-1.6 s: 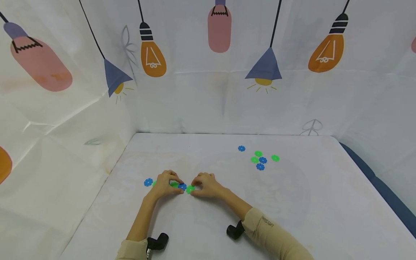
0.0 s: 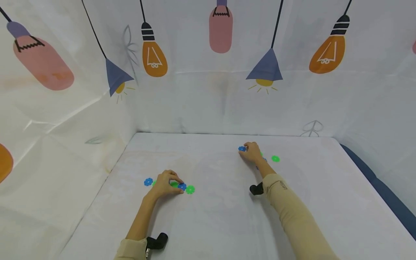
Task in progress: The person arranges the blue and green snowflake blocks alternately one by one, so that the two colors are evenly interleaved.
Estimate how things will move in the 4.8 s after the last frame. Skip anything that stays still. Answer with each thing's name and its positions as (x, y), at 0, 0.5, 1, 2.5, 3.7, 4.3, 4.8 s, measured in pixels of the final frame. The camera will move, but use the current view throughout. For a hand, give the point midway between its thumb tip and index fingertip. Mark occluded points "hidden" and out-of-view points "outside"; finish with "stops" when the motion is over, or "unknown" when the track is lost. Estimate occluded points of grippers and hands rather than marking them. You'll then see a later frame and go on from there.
blue snowflake block: (242, 149) (241, 150) (238, 152) (238, 152) (218, 167) (200, 187) (199, 189)
left hand: (182, 190) (183, 190) (183, 190) (191, 193) stops
right hand: (242, 149) (246, 151) (242, 154) (243, 155) (222, 170) (203, 190) (201, 194)

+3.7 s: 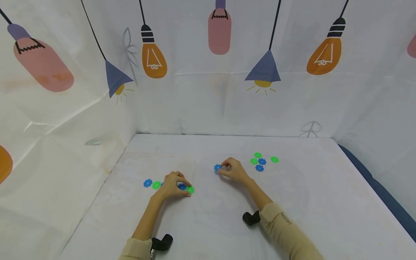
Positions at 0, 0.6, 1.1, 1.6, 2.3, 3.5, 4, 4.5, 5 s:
blue snowflake block: (218, 168) (200, 187) (198, 190) stops
right hand: (221, 171) (202, 191) (200, 194) (201, 195) (212, 186) (259, 165) (258, 162) (258, 164) (255, 164)

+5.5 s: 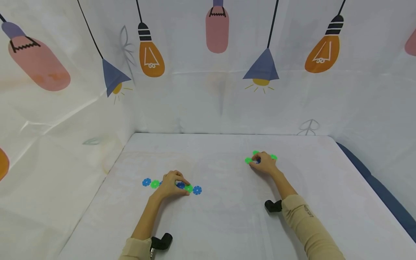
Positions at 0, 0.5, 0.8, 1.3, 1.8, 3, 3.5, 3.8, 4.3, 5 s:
green snowflake block: (248, 160) (248, 161) (248, 161) (248, 161) (249, 160) (218, 180) (208, 189) stops
left hand: (189, 192) (189, 192) (191, 191) (197, 192) stops
right hand: (253, 163) (254, 163) (253, 163) (253, 163) (254, 163) (222, 182) (211, 193) stops

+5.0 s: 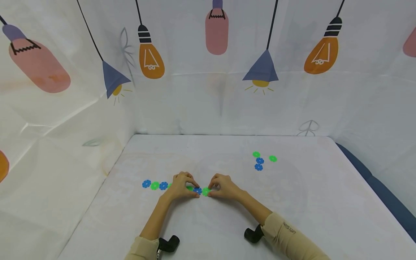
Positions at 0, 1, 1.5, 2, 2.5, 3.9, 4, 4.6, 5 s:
right hand: (208, 195) (254, 169) (263, 168) stops

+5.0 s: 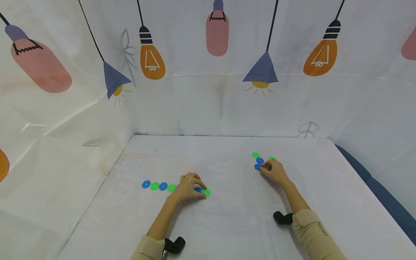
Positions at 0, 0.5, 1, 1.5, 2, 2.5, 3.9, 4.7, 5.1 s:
blue snowflake block: (258, 167) (247, 171) (227, 184) (220, 192) (218, 192) stops
right hand: (264, 169) (254, 174) (233, 187) (224, 196) (222, 196) (220, 196) (214, 196) (258, 160) (259, 156)

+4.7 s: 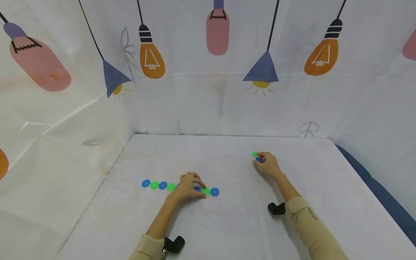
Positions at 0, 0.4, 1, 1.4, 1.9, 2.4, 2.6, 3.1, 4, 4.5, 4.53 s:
green snowflake block: (255, 155) (255, 154) (253, 156) (253, 156) (253, 156) (253, 156) (253, 156) (253, 156) (253, 157) (250, 159) (248, 161)
left hand: (206, 195) (206, 195) (206, 195) (205, 196) (209, 194) (214, 196) stops

